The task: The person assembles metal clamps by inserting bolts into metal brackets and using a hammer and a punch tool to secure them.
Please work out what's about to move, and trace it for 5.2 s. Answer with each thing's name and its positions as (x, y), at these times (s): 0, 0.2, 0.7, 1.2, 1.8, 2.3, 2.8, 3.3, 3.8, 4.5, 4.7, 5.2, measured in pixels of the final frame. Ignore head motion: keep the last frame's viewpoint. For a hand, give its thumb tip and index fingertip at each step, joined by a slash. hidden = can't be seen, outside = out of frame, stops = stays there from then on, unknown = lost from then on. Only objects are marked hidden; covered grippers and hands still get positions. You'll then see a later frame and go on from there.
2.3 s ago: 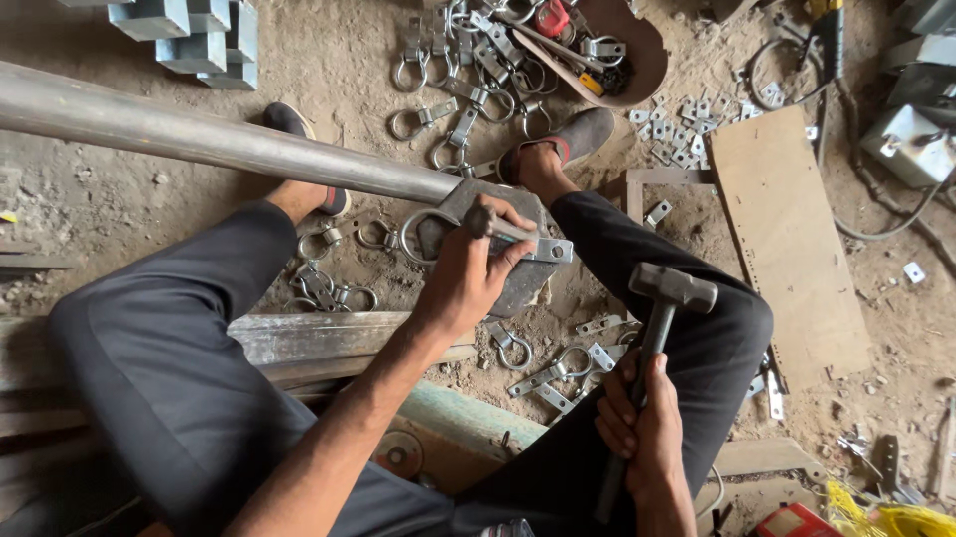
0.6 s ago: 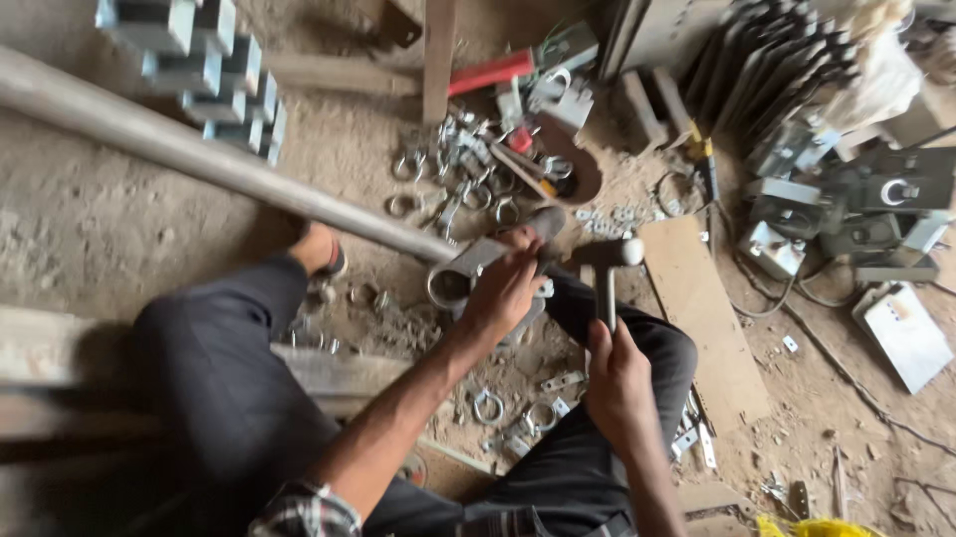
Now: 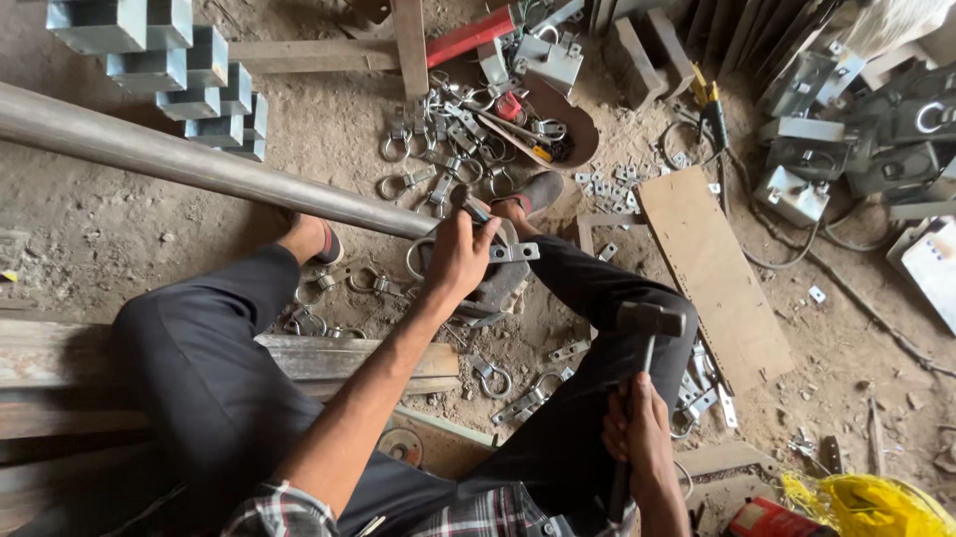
small sledge hammer: (644, 365) (637, 359) (633, 356) (718, 256) (657, 316) (654, 348) (650, 345) (647, 341) (733, 241) (638, 370) (648, 372) (649, 362)
steel punch tool: (471, 207) (480, 215) (490, 207) (528, 218) (508, 209) (480, 236) (474, 235) (502, 229) (533, 228) (493, 245) (465, 322) hidden
left hand: (499, 222)/(483, 221) (503, 228)/(485, 226) (511, 227)/(490, 224) (530, 237)/(516, 200) (514, 232)/(509, 235) (503, 245)/(501, 238) (500, 244)/(495, 236) (520, 238)/(509, 226) (528, 241)/(524, 207) (507, 262)/(495, 263) (481, 342)/(463, 335) (472, 425)/(475, 422)
right hand: (642, 373)/(618, 395) (637, 368)/(614, 391) (636, 367)/(614, 391) (675, 323)/(650, 339) (658, 338)/(632, 359) (658, 359)/(632, 379) (655, 355)/(629, 377) (650, 358)/(627, 380) (677, 326)/(644, 352) (644, 386)/(618, 403) (652, 385)/(624, 404) (657, 372)/(630, 394)

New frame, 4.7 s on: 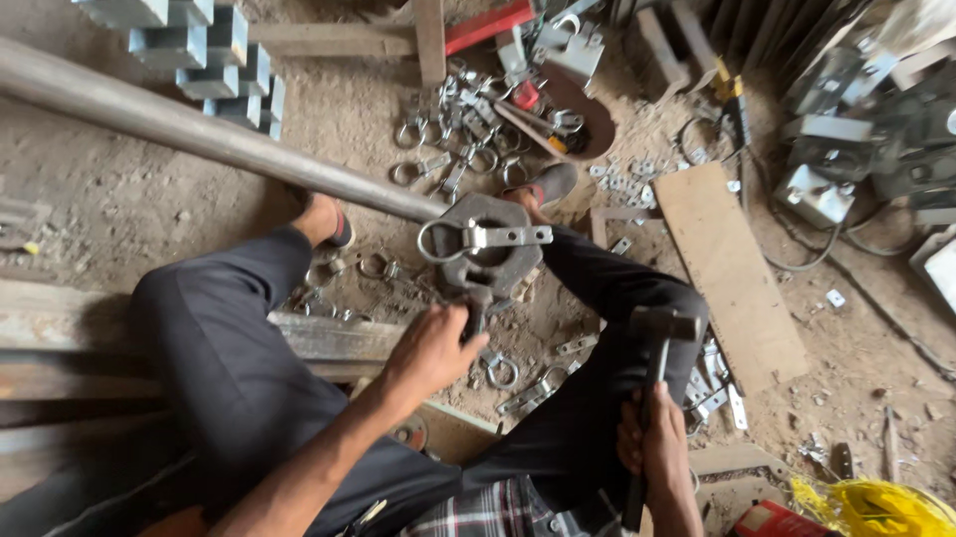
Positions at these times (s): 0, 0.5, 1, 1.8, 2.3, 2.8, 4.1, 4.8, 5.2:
small sledge hammer: (657, 370) (658, 360) (669, 366) (752, 516) hidden hidden hidden hidden hidden
left hand: (488, 334)/(471, 326) (478, 417)/(481, 413) (485, 415)/(485, 411) (493, 420)/(493, 419) (357, 209)/(382, 210) (265, 211)/(287, 208) (250, 212)/(266, 205) (238, 238)/(242, 241) (238, 245)/(260, 246)
right hand: (661, 383)/(632, 401) (666, 369)/(638, 391) (677, 379)/(648, 398) outside outside unknown

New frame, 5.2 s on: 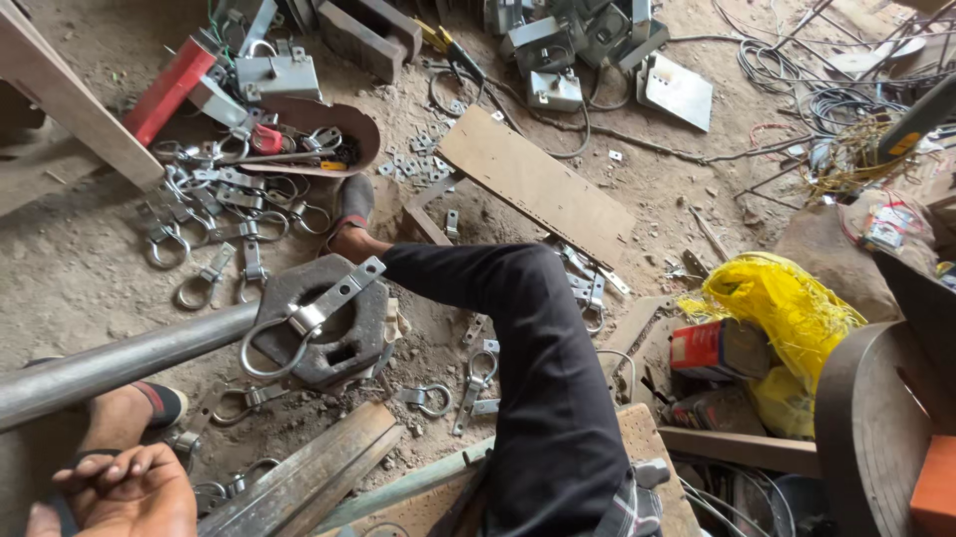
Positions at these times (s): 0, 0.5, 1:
left hand: (42, 507)/(74, 485) (103, 484)/(138, 469) (224, 381)/(223, 355)
right hand: (291, 260)/(282, 234) (275, 397)/(240, 367) (418, 308)/(396, 295)

